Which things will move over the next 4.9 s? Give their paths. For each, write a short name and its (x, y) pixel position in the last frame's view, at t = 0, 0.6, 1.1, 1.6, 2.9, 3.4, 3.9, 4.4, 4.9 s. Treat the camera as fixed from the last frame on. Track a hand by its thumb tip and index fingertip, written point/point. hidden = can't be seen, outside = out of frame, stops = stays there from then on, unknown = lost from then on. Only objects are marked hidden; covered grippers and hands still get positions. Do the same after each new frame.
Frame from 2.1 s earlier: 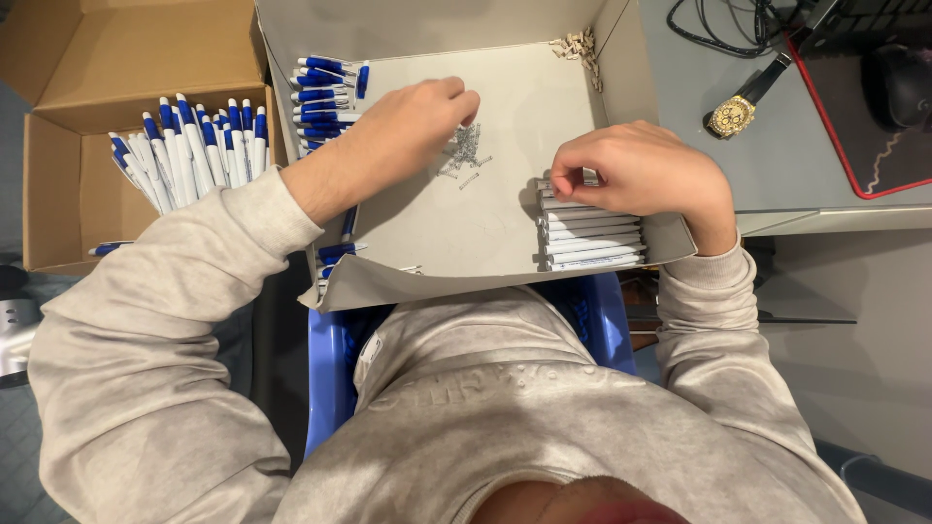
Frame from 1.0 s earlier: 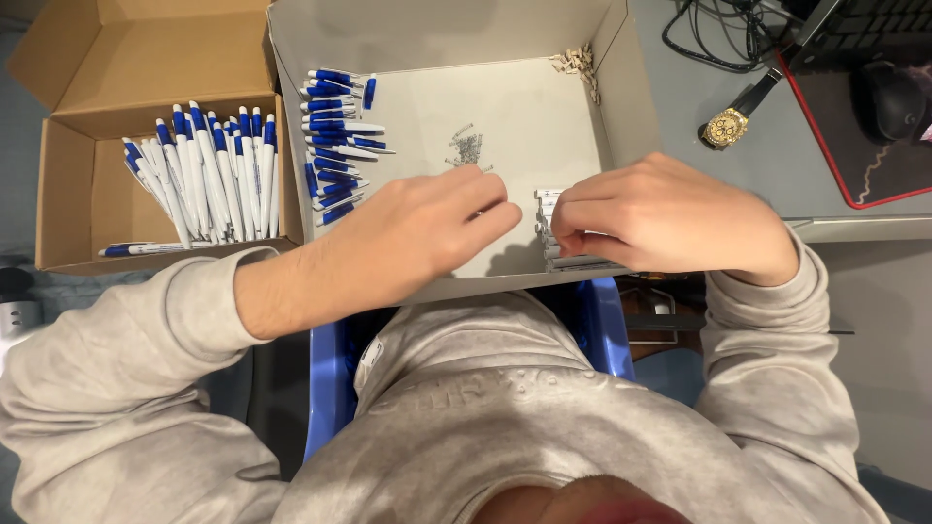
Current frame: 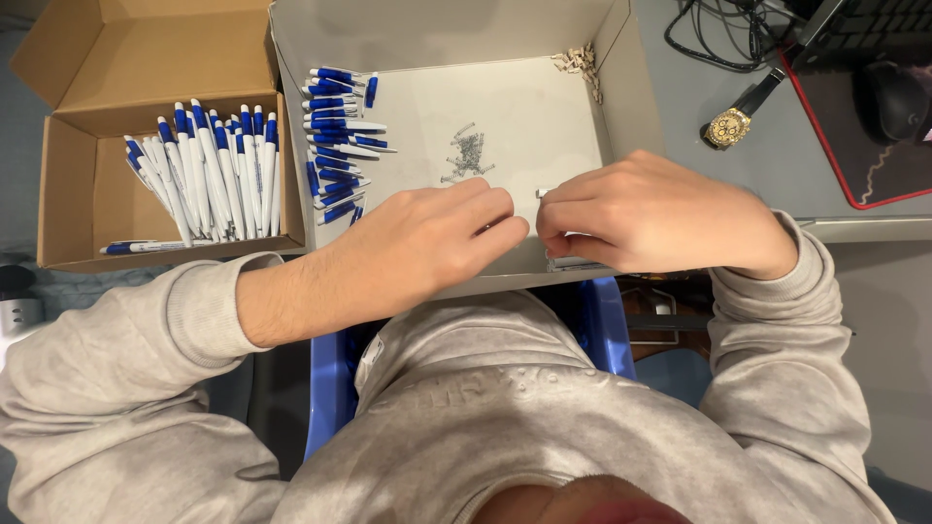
white pen barrel: hidden hidden hidden hidden (583, 192) (583, 192) (583, 192) (582, 192) (542, 154)
left hand: (456, 217)/(485, 240) (471, 222)/(505, 232) (478, 218)/(512, 220) (471, 193)/(495, 186) (480, 203)/(459, 209) (471, 200)/(448, 209) (462, 205)/(438, 212) (462, 206)/(438, 216) (471, 200)/(452, 202)
right hand: (560, 240)/(565, 245) (534, 246)/(552, 228) (537, 214)/(543, 219) (555, 191)/(559, 201) (612, 71)/(561, 83) (589, 59)/(596, 72) (563, 191)/(578, 185) (576, 187)/(578, 190) (552, 161)/(574, 152)

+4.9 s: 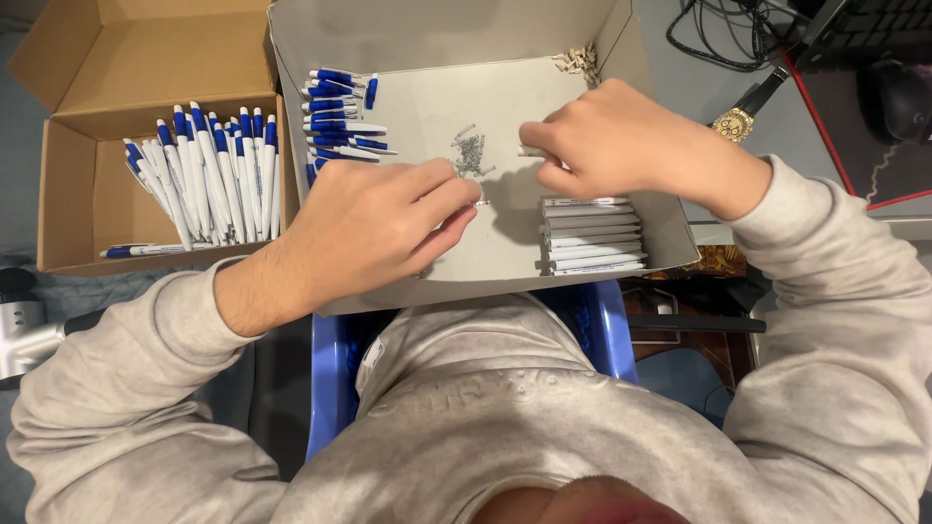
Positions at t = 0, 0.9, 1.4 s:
white pen barrel: (542, 154) (521, 202) (549, 196)
left hand: (470, 200)/(451, 202) (481, 180)/(482, 195) (485, 191)/(476, 198)
right hand: (552, 160)/(574, 151) (519, 214)/(536, 205) (517, 220)/(520, 164)

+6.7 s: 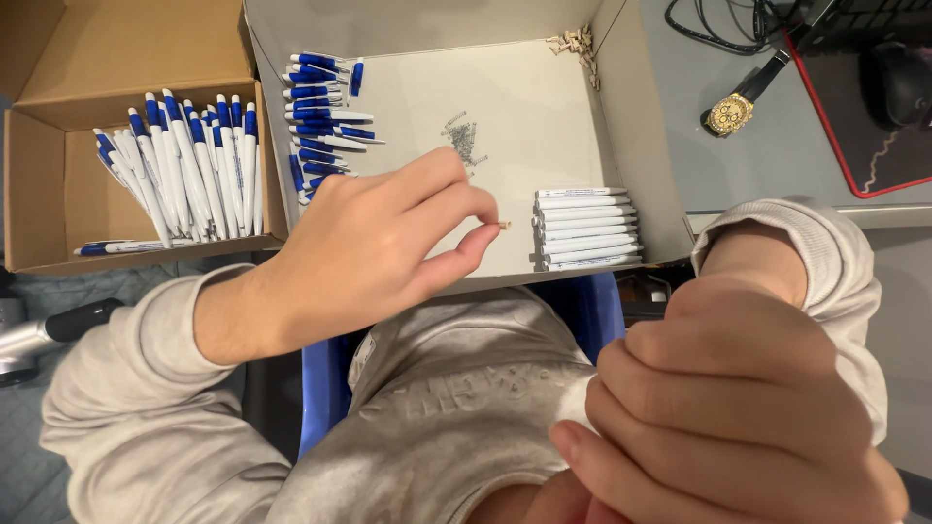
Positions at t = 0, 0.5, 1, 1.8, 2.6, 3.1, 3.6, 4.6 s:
white pen barrel: hidden hidden hidden hidden (450, 202) (455, 204) (466, 206) (479, 206)
small metal pen tip: (504, 226) (492, 218) (479, 210) (500, 194) (510, 186) (486, 194) hidden hidden
left hand: (490, 219)/(479, 218) (459, 216)/(451, 215) (462, 202)/(459, 202) (474, 203)/(480, 179) (462, 226)/(477, 178) (472, 228)/(475, 183) (481, 228)/(490, 191) (491, 221)/(493, 206)
right hand: outside/(554, 501) (535, 220)/(498, 227) (522, 202)/(507, 176) (503, 203)/(506, 190) (511, 195)/(510, 184) (503, 201)/(502, 193) (500, 202)/(498, 190) (498, 216)/(503, 197)

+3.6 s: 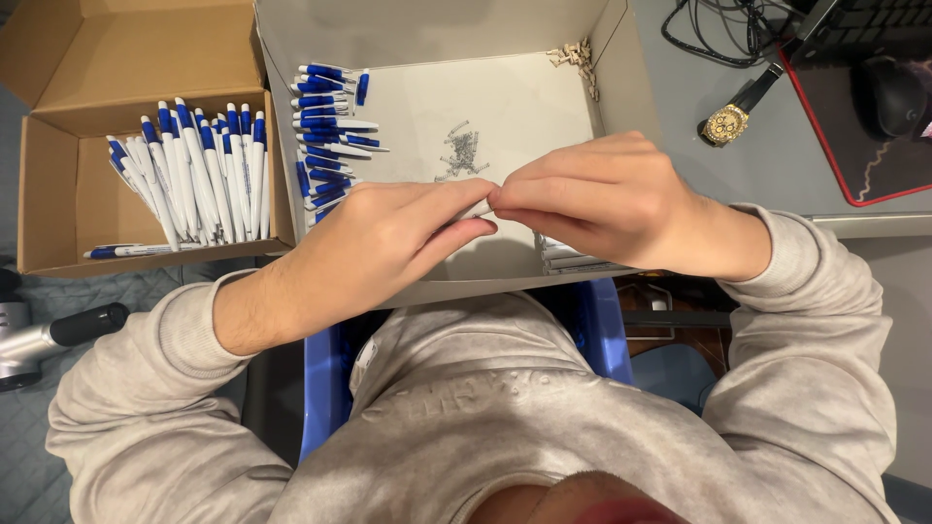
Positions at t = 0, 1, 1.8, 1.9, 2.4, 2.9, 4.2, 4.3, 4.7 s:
white pen barrel: (472, 213) (484, 213) (466, 219) (460, 219) hidden hidden (552, 197) stops
small metal pen tip: hidden hidden (493, 215) (491, 213) (475, 206) hidden hidden hidden hidden
left hand: (486, 234)/(495, 198) (496, 227)/(498, 213) (497, 228)/(495, 196) (496, 226)/(496, 194) (493, 216)/(492, 201) (490, 218)/(488, 200) (331, 133)/(350, 129) (327, 127)/(345, 127) (329, 119)/(348, 127)
right hand: (504, 209)/(503, 198) (503, 222)/(507, 204) (509, 218)/(505, 208) (507, 221)/(502, 210) (574, 198)/(489, 204) (602, 238)/(485, 205) (558, 207)/(528, 188) (557, 207)/(529, 192) (557, 215)/(530, 205)

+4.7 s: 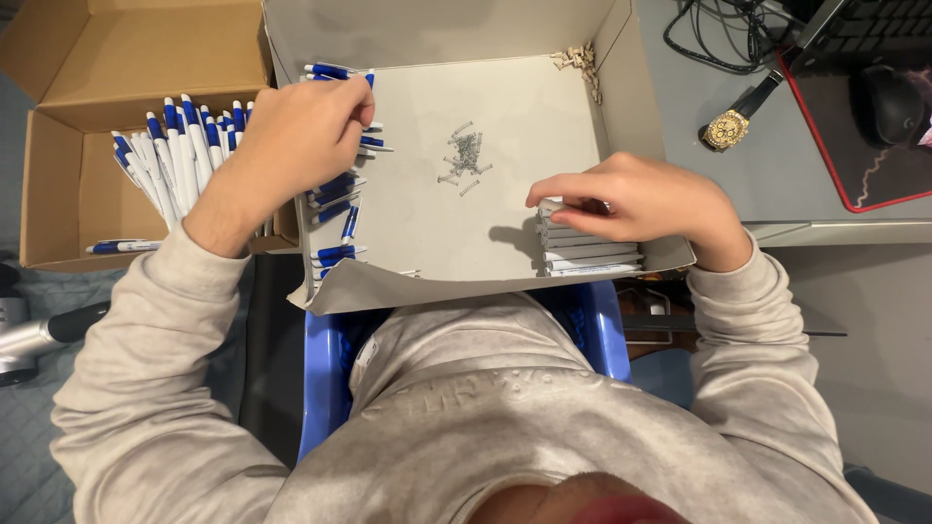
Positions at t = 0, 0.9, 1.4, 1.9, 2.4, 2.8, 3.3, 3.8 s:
left hand: (336, 118)/(354, 125) (347, 129)/(362, 146) (350, 102)/(362, 121) (361, 90)/(370, 103) (366, 105)/(363, 91) (358, 105)/(367, 94) (355, 107)/(370, 96) (360, 107)/(376, 93)

